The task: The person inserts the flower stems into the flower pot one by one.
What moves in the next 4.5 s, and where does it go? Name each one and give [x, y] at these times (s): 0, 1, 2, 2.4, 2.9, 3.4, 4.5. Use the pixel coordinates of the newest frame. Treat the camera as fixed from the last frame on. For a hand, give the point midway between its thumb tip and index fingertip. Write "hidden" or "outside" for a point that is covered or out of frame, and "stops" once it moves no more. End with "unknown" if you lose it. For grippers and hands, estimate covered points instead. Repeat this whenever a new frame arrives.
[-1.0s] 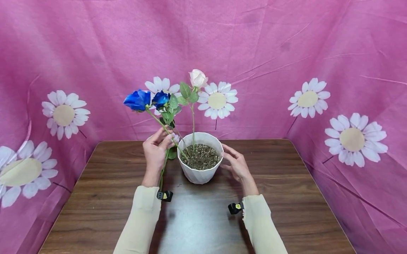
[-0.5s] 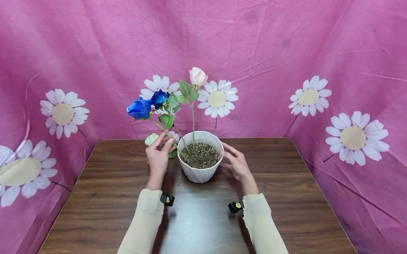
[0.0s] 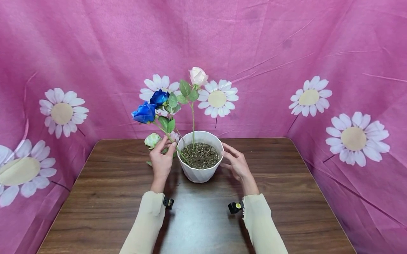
bright blue rose: [163, 131] [169, 131] [180, 132] [189, 133] [187, 132] [181, 133] [181, 132]
left hand: [175, 140] [178, 140] [191, 142] [196, 145] [195, 142] [184, 139] [160, 163]

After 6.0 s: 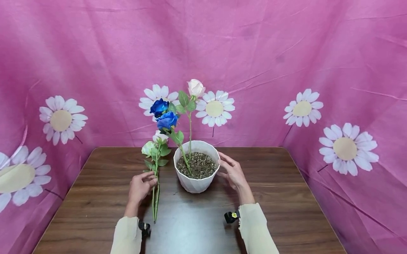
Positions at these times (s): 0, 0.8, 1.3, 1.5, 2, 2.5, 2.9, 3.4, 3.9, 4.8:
white rose: [156, 171] [156, 165] [153, 152] [152, 146] [155, 129] [167, 119] [183, 115] [202, 118] [209, 125] [209, 129]
left hand: [158, 178] [156, 169] [157, 161] [157, 156] [160, 142] [171, 133] [184, 128] [200, 132] [208, 136] [210, 140]

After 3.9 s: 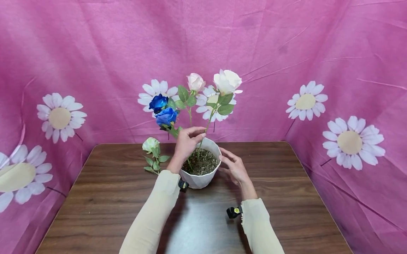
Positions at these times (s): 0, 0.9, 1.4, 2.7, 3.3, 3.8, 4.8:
white rose: [209, 121] [210, 125] [211, 129] [207, 129] [197, 125] stops
left hand: [209, 132] [211, 136] [210, 141] [204, 146] [201, 143] [190, 148] [160, 160]

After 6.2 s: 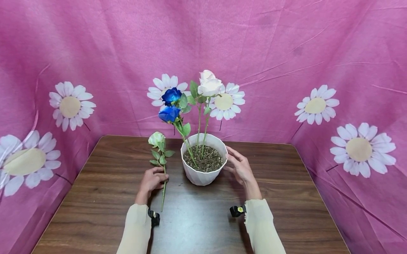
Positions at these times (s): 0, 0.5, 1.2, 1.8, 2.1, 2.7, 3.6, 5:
pale green rose: [165, 168] [163, 166] [162, 162] [158, 154] [155, 148] [152, 135] [162, 117] [196, 120]
left hand: [169, 175] [168, 171] [165, 164] [161, 156] [158, 152] [157, 141] [170, 132] [199, 136]

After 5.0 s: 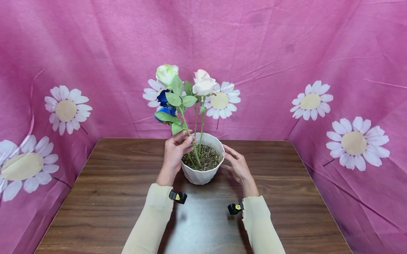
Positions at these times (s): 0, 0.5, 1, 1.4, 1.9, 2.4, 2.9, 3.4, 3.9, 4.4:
pale green rose: [183, 117] [191, 117] [197, 120] [195, 121] [198, 122] [199, 123] [200, 124] stops
left hand: [195, 135] [200, 135] [203, 136] [203, 136] [205, 138] [204, 141] [204, 141] [205, 143] stops

